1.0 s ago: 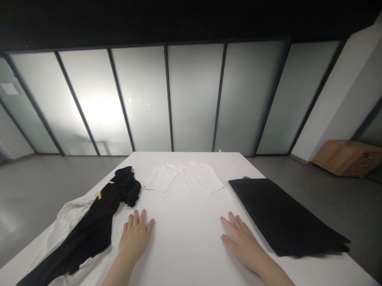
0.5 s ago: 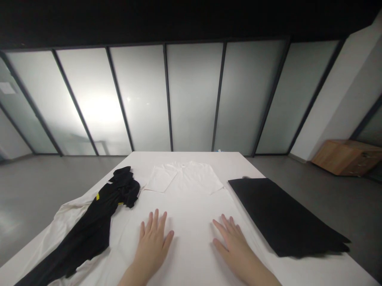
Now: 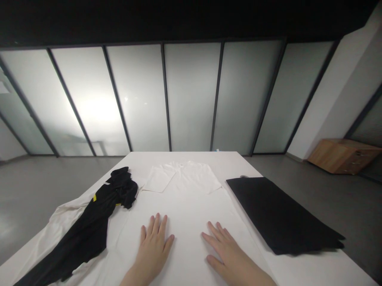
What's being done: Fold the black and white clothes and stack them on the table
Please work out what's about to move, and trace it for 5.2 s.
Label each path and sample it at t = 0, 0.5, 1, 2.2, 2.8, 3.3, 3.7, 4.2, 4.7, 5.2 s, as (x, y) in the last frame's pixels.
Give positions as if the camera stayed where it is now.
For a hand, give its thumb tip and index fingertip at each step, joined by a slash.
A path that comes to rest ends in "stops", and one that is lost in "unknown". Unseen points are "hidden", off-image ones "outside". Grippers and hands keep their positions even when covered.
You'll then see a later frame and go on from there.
white T-shirt: (184, 208) (184, 208) (184, 208) (187, 222) (183, 221) (177, 221) (174, 224) (172, 227) (170, 227) (169, 223)
left hand: (170, 236)/(166, 218) (192, 266)/(191, 235) (204, 260)/(205, 240) (189, 244)/(190, 227) (235, 208)/(227, 198) (212, 193)/(215, 191) (186, 191)/(185, 186) (181, 194)/(180, 192) (182, 194)/(183, 189) (197, 204)/(192, 193)
right hand: (210, 257)/(203, 234) (221, 253)/(214, 228) (227, 241)/(225, 224) (238, 238)/(236, 220) (235, 236)/(229, 220) (227, 263)/(209, 229) outside/(196, 268) outside outside/(181, 285) outside

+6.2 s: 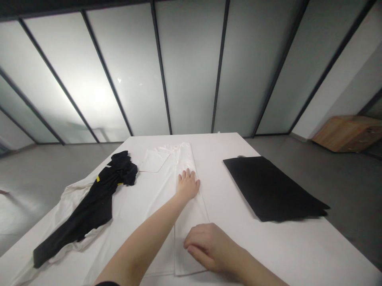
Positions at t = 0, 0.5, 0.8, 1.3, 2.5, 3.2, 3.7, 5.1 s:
white T-shirt: (166, 191) (164, 185) (164, 183) (164, 189) (164, 198) (168, 206) stops
left hand: (198, 179)/(194, 171) (196, 174)/(191, 165) (195, 172)/(191, 164) (199, 185)/(194, 178) (198, 188)/(195, 178) (190, 203)/(189, 191) (198, 213)/(196, 200) (209, 223)/(199, 208)
right hand: (189, 251)/(183, 254) (192, 240)/(185, 218) (194, 250)/(182, 231) (199, 251)/(206, 257) (221, 189)/(218, 200) (191, 195)/(188, 184) (193, 170)/(195, 163) (190, 183)/(192, 175)

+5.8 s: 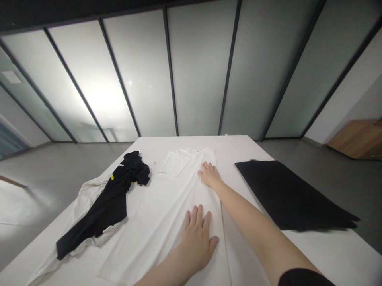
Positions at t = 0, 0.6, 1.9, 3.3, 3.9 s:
white T-shirt: (181, 196) (184, 192) (190, 178) (198, 193) (202, 200)
left hand: (218, 238)/(210, 213) (216, 242)/(209, 229) (219, 242)/(214, 221) (172, 198)/(172, 197) (164, 185)/(160, 182)
right hand: (199, 171)/(202, 165) (203, 164)/(204, 164) (201, 170)/(203, 163) (192, 215)/(193, 197) outside/(168, 273)

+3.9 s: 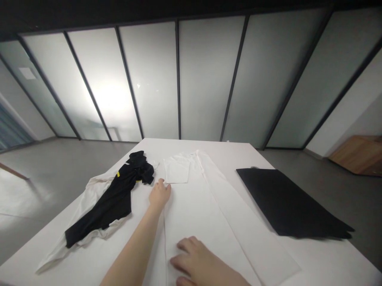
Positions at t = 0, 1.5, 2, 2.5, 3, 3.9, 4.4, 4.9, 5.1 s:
left hand: (167, 185)/(163, 182) (166, 170)/(164, 172) (170, 165)/(171, 162) (194, 188)/(196, 180) (191, 179)/(186, 180) (202, 182)/(192, 174) (197, 174)/(192, 167) (193, 180)/(190, 174) (196, 184)/(192, 176)

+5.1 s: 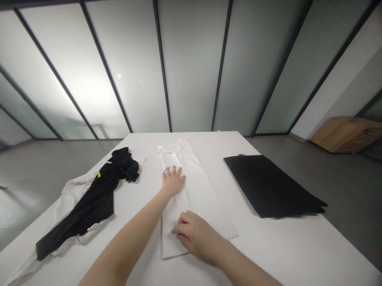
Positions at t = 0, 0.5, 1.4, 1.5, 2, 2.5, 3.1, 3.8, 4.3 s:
white T-shirt: (189, 189) (183, 173) (183, 181) (183, 182) (182, 186) (184, 187) (181, 206) (181, 207) (179, 224)
left hand: (184, 177)/(180, 169) (180, 166)/(179, 161) (185, 214)/(183, 197) (188, 223)/(186, 204) (185, 177)/(188, 175) (185, 172)/(179, 166) (188, 208)/(188, 192) (193, 176)/(186, 168) (192, 201)/(190, 188)
right hand: (179, 236)/(172, 236) (180, 242)/(170, 226) (188, 220)/(180, 222) (191, 214)/(183, 214) (201, 202)/(197, 197) (202, 211)/(201, 213) (202, 200)/(198, 203) (206, 198)/(201, 197) (200, 202)/(196, 202)

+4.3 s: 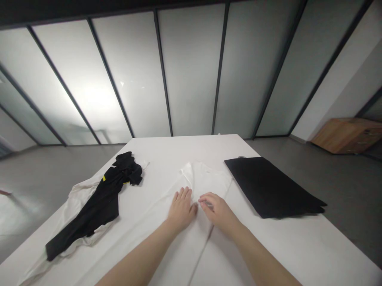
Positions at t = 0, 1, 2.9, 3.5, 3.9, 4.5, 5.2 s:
left hand: (194, 202)/(192, 191) (162, 186)/(170, 186) (162, 187)/(166, 188) (164, 186)/(167, 189) (187, 198)/(185, 194) (193, 208)/(188, 193) (192, 199)/(186, 189)
right hand: (202, 203)/(198, 204) (189, 176)/(190, 169) (192, 164)/(191, 161) (179, 189)/(181, 178) (187, 178)/(193, 169) (192, 198)/(193, 188) (191, 201)/(196, 189)

